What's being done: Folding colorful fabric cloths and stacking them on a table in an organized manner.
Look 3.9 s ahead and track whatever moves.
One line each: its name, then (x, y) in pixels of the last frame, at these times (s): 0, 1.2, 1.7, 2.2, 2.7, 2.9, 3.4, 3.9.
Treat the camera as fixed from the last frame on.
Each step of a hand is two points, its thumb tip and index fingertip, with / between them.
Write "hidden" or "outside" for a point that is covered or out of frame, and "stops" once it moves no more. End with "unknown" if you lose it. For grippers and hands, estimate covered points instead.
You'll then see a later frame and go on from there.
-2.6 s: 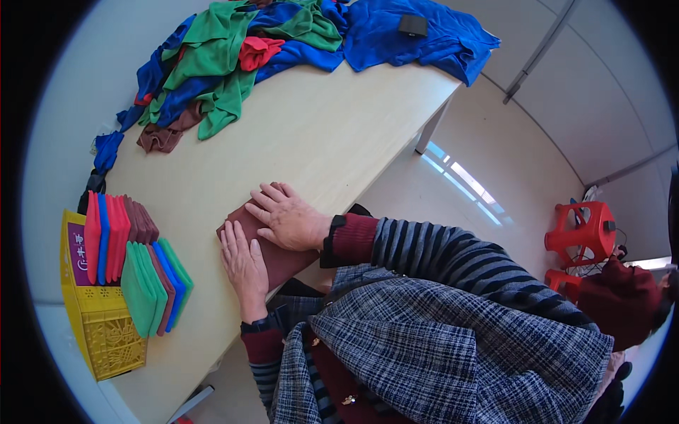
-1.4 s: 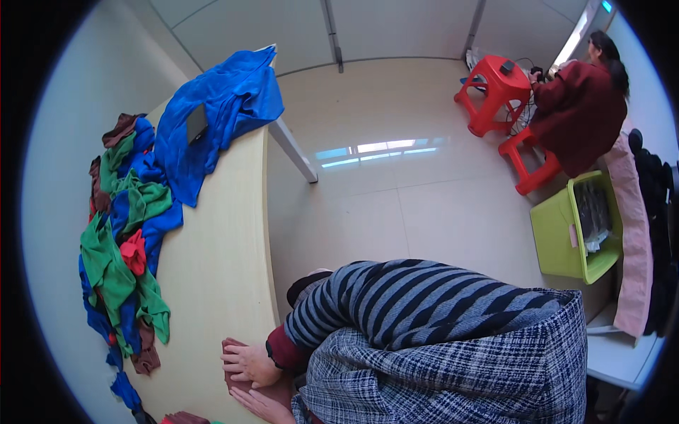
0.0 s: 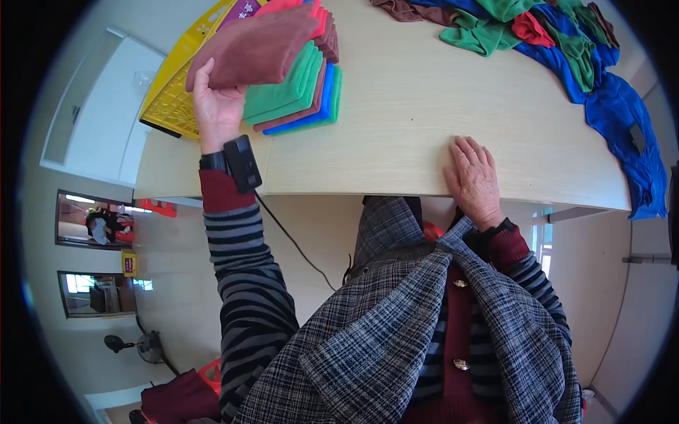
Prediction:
folded brown cloth: (253, 51) (275, 72) stops
blue cloth: (552, 64) (552, 64) (548, 60) (553, 62) (564, 34) (500, 69) (431, 150) (416, 153)
left hand: (210, 60)/(219, 50) (391, 162)/(391, 163) (389, 166)/(388, 166) (393, 165)/(392, 165) (396, 165)/(396, 164) (389, 163)/(387, 155) (352, 181)/(351, 163) (347, 200)/(349, 190)
right hand: (452, 168)/(457, 142) (558, 80)/(556, 79) (568, 87)/(571, 87) (576, 90)/(577, 92) unknown

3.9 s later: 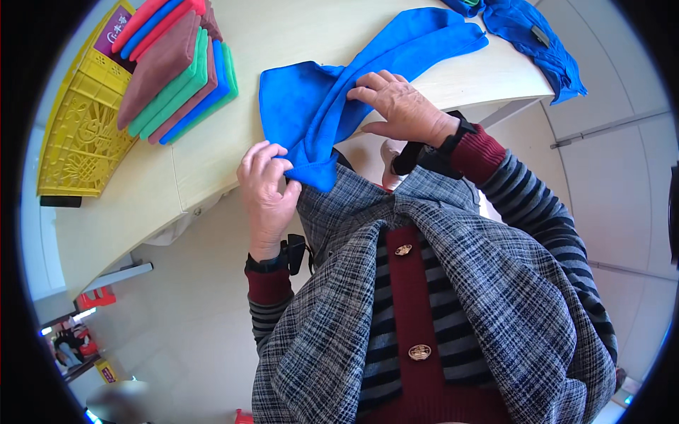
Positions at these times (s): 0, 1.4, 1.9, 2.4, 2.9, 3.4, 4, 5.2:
blue cloth: (345, 93) (333, 95) (364, 71) (389, 55) outside outside (394, 55) (415, 66)
left hand: (285, 172)/(286, 156) (318, 174)/(328, 160) (166, 138)/(179, 141) (150, 124)/(162, 127) outside (203, 17)/(203, 17) (265, 67)/(274, 57) (379, 24)/(379, 15)
right hand: (368, 117)/(351, 95) (344, 57)/(345, 56) (395, 83)/(390, 68) (491, 54)/(489, 49) outside (573, 53)/(568, 44) (516, 31)/(511, 29) (399, 16)/(381, 5)

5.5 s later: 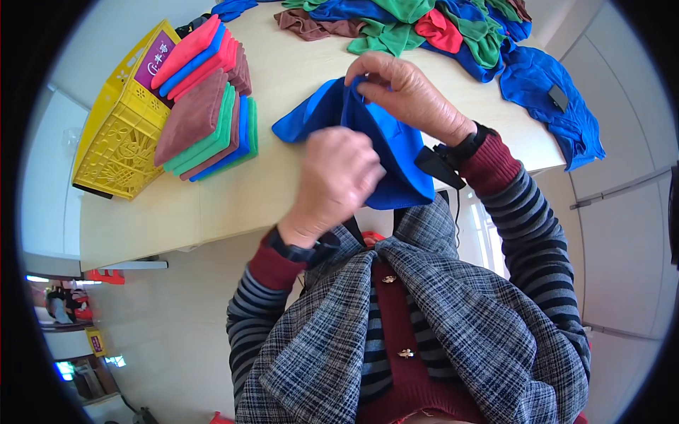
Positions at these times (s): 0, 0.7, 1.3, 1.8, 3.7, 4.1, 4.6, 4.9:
blue cloth: (387, 148) (382, 89) (408, 70) (387, 94) (397, 123) (388, 120) (396, 121) (406, 107)
left hand: (377, 171)/(373, 158) (227, 107)/(217, 106) (204, 59)/(202, 48) (237, 32)/(237, 23) (328, 190)/(327, 183) (310, 181)/(308, 171) (294, 178)/(291, 170) (251, 116)/(249, 107)
right hand: (360, 86)/(347, 79) (504, 0)/outside (566, 31)/(566, 26) (551, 37)/(549, 31) (442, 165)/(436, 159) (475, 149)/(471, 143) (475, 153)/(474, 147) (513, 104)/(508, 94)

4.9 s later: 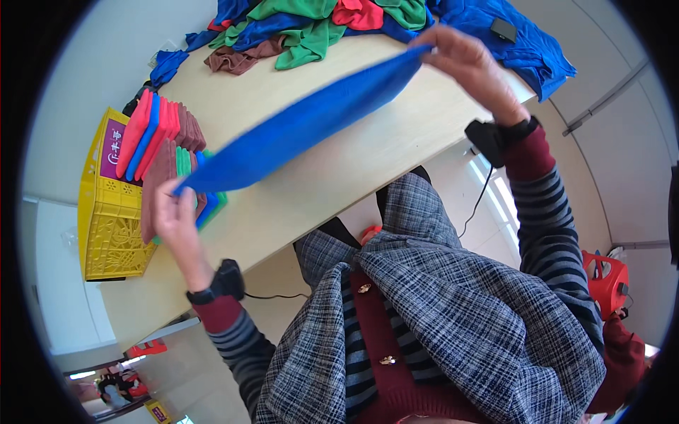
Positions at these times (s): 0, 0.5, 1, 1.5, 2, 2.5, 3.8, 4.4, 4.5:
blue cloth: (308, 122) (289, 106) (310, 122) (324, 140) (323, 146) (326, 144) (323, 145) (331, 152) (333, 149)
left hand: (187, 190)/(183, 182) (140, 116)/(142, 111) (241, 211)/(239, 204) (258, 219)/(258, 209) (282, 174)/(265, 150) (283, 156)/(266, 135) (300, 206)/(281, 180) (288, 242)/(287, 225) (288, 242)/(289, 227)
right hand: (424, 62)/(414, 55) outside (412, 126)/(405, 121) (392, 127)/(383, 112) (329, 133)/(328, 102) (330, 106)/(335, 79) (369, 147)/(370, 114) (428, 158)/(405, 132) (425, 156)/(400, 134)

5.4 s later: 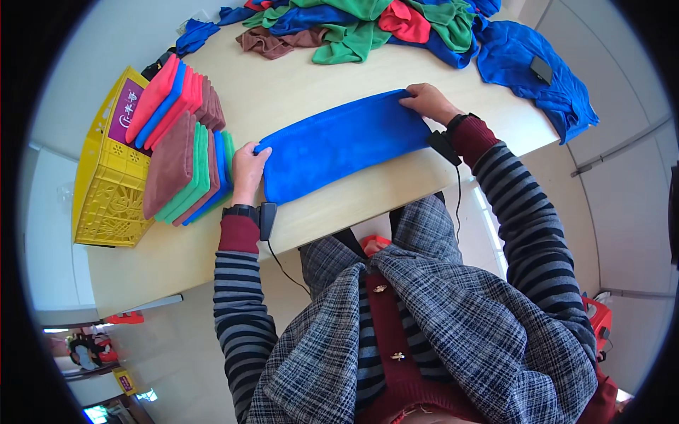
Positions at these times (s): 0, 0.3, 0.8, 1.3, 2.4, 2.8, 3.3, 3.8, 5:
left hand: (267, 147)/(263, 149) (268, 165)/(255, 154) (276, 191)/(257, 176) (287, 199)/(263, 182) (325, 177)/(305, 154) (302, 177)/(283, 158) (319, 167)/(305, 144) (296, 173)/(276, 155) (281, 168)/(280, 165)
right hand: (399, 102)/(403, 100) (415, 115)/(417, 105) (423, 137)/(424, 117) (428, 143)/(425, 123) (386, 148)/(387, 121) (408, 137)/(414, 111) (365, 145)/(371, 116) (388, 134)/(398, 107) unknown

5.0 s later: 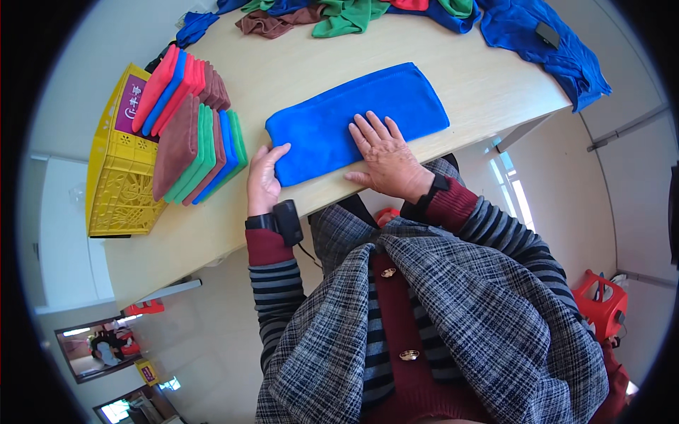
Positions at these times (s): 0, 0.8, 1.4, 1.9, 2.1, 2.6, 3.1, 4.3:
blue cloth: (350, 119) (352, 119) (360, 114) (363, 119) (364, 119) (366, 123) (363, 128) (363, 118)
left hand: (286, 144)/(286, 141) (329, 87)/(325, 92) (383, 97)/(372, 103) (332, 130)/(325, 113) (340, 135)/(329, 108) (350, 147)/(336, 113) (327, 123)/(314, 101) (353, 178)/(341, 146)

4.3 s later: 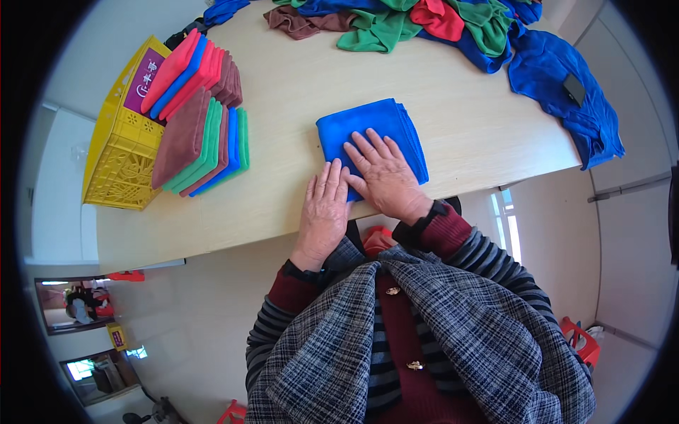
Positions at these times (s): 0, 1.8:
right hand: (348, 178)/(348, 144) (365, 160)/(367, 129)

